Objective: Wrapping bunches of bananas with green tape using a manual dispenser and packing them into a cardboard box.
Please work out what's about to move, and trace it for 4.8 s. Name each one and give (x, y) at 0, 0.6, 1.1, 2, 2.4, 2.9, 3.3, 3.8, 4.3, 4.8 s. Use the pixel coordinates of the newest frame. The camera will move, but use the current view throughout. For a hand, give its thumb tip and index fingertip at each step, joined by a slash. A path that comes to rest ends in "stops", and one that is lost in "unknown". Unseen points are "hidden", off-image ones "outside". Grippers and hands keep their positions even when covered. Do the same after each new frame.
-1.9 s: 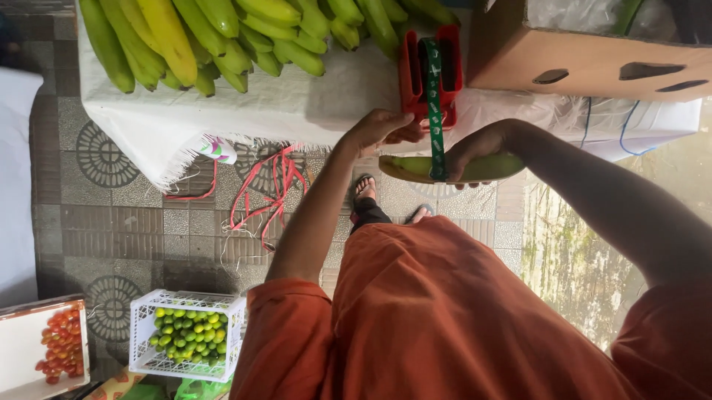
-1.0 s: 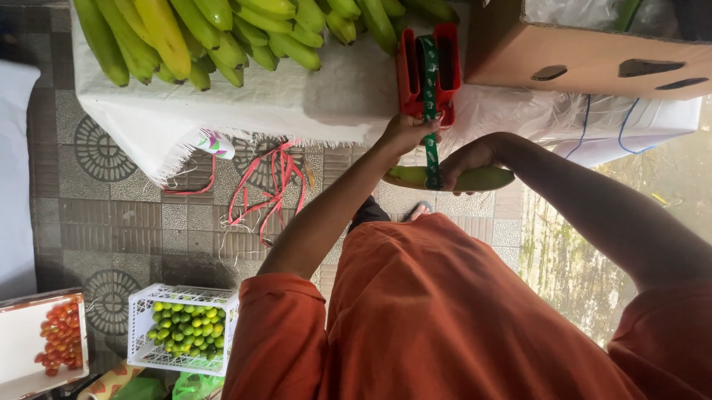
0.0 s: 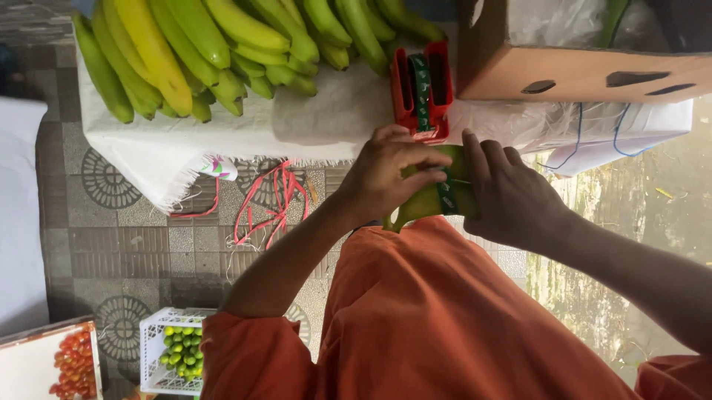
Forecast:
green banana bunch: (441, 187) (438, 189) (424, 189) (525, 115) (547, 133) (529, 128) (466, 102) outside outside outside
left hand: (445, 177)/(451, 156) (440, 184)/(443, 176) (437, 168)/(431, 139) (462, 157)/(453, 115) (465, 130)/(485, 105) (468, 130)/(487, 109) (475, 114)/(446, 50) (478, 16)/outside unknown
right hand: (475, 218)/(470, 142) (479, 200)/(459, 139) (446, 198)/(457, 146) (535, 220)/(429, 169) (578, 194)/(471, 186) (475, 188)/(434, 150) (453, 152)/(442, 124) (508, 114)/(492, 61) (635, 71)/(606, 44) (673, 63)/(641, 47)

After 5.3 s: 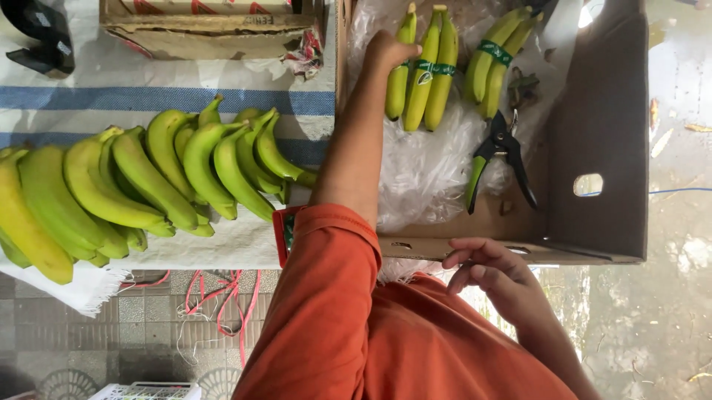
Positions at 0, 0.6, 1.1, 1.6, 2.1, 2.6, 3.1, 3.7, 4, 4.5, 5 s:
green banana bunch: (400, 67) (403, 100) stops
green banana bunch with sticker: (225, 169) (225, 169) (225, 169) (238, 161) (224, 175) (161, 219) (183, 245) (188, 249) (189, 254) (225, 283) (281, 306)
left hand: (422, 49)/(398, 45) (355, 119)/(346, 129) (197, 268)/(191, 270) (207, 161)/(183, 136) (194, 153)/(194, 141) (134, 193)/(159, 167) (153, 208)/(192, 197) (167, 242)/(191, 219) (181, 239)/(197, 223) (232, 247)/(239, 227) (270, 283)/(272, 262)
right hand: (473, 271)/(454, 246) (404, 321)/(395, 323) (251, 235)/(235, 227) (240, 196)/(261, 168) (225, 200)/(230, 182) (163, 228)/(177, 216) (164, 231)/(199, 196) (216, 233)/(226, 206) (183, 254)/(218, 221) (207, 284)/(219, 265) (308, 290)/(290, 273)

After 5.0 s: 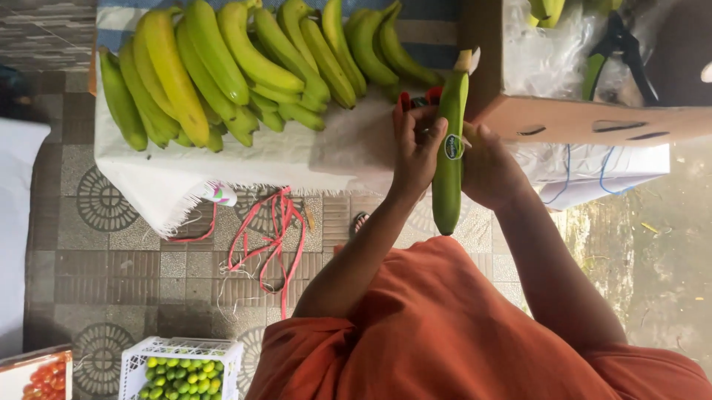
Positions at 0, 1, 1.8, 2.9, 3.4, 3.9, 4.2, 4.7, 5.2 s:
green banana bunch with sticker: (449, 147) (505, 212) (478, 184) (464, 257) (469, 265) (469, 272) (485, 250) (474, 226) (455, 192)
left hand: (445, 119)/(436, 109) (482, 183)/(481, 172) (421, 185)/(411, 176) (420, 163)/(414, 150) (422, 240)/(427, 238) (427, 250)/(425, 254) (425, 245)/(423, 251) (437, 229)/(435, 237) (436, 228)/(437, 237)
right hand: (472, 136)/(449, 124) (483, 201)/(476, 192) (459, 179)/(456, 159) (456, 262)/(439, 243) (469, 268)/(442, 250) (462, 267)/(436, 253) (473, 254)/(463, 238) (456, 241)/(453, 219) (450, 202)/(447, 205)

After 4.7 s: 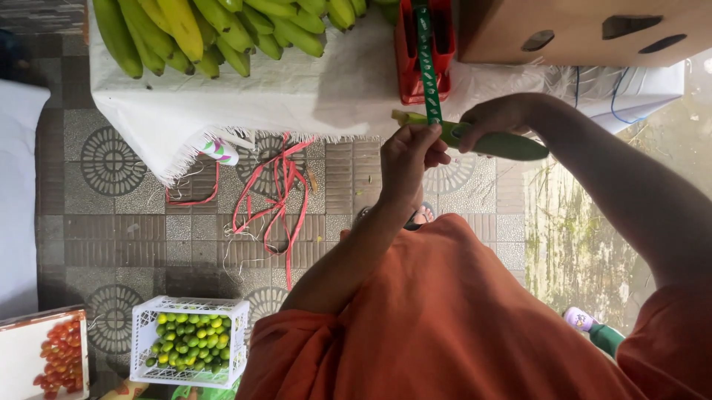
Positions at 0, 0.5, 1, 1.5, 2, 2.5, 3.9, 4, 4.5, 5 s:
green banana bunch with sticker: (478, 137) (460, 99) (464, 83) (462, 90) (462, 103) (475, 187) (436, 168) (432, 167) (455, 144) (512, 99)
left hand: (440, 126)/(438, 137) (439, 125)/(440, 136) (429, 145)/(427, 157) (426, 110)/(424, 122) (419, 104)/(415, 99) (424, 96)/(416, 107) (443, 73)/(444, 53) (442, 68)/(443, 54) (448, 113)/(457, 92) (444, 102)/(451, 97)
right hand: (460, 156)/(457, 142) (454, 114)/(451, 123) (458, 98)/(452, 110) (458, 107)/(446, 116) (456, 126)/(448, 122) (468, 205)/(458, 192) (473, 181)/(460, 121) (468, 174)/(458, 121) (484, 186)/(486, 91) (504, 140)/(496, 91)

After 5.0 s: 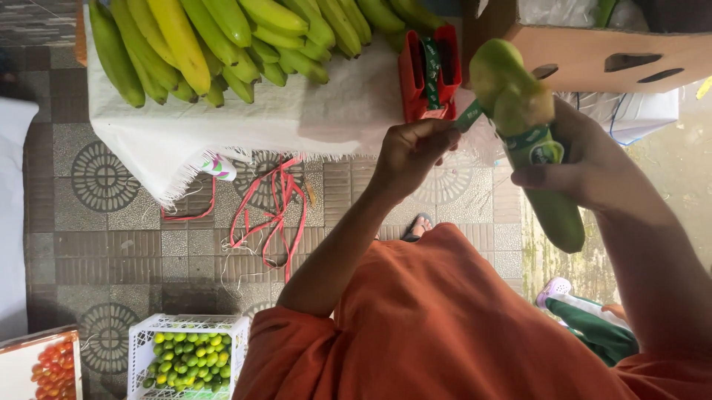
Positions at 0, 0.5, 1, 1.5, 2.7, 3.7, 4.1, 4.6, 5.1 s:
green banana bunch with sticker: (525, 139) (500, 148) (490, 164) (506, 162) (548, 113) outside outside outside outside
left hand: (456, 136)/(461, 130) (471, 149)/(456, 161) (466, 155)/(465, 153) (486, 166)/(487, 157) (554, 177)/(539, 150) outside outside outside outside
right hand: (519, 179)/(508, 129) (495, 180)/(485, 142) (475, 196)/(483, 134) (484, 190)/(502, 138) (587, 136)/(564, 110) (630, 77)/(624, 61) (634, 57)/(627, 42) (624, 58)/(615, 46) (597, 115)/(585, 104)

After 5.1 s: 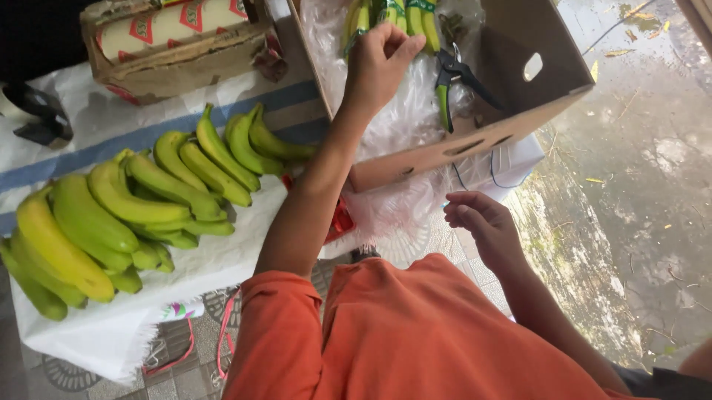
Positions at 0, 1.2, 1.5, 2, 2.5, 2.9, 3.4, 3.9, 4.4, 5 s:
green banana bunch: (247, 144) (255, 138) (264, 129) (265, 116) (209, 177) (238, 203) (239, 221) (299, 255) (388, 252) (366, 270)
left hand: (422, 38)/(406, 55) (288, 293)/(287, 287) (253, 282)/(258, 280) (263, 265)/(265, 259) (182, 190)/(200, 163) (208, 208)/(232, 182) (214, 230)/(228, 196) (265, 262)/(279, 241) (346, 256)/(351, 230) (310, 255)/(311, 240)
right hand: (459, 209)/(448, 201) (259, 173)/(259, 120) (265, 169)/(258, 112) (256, 159)/(267, 98) (206, 239)/(205, 161) (289, 274)/(284, 209) (618, 360)/(652, 365) (505, 297)/(505, 297) (419, 277)/(370, 247) (340, 287)/(337, 242)

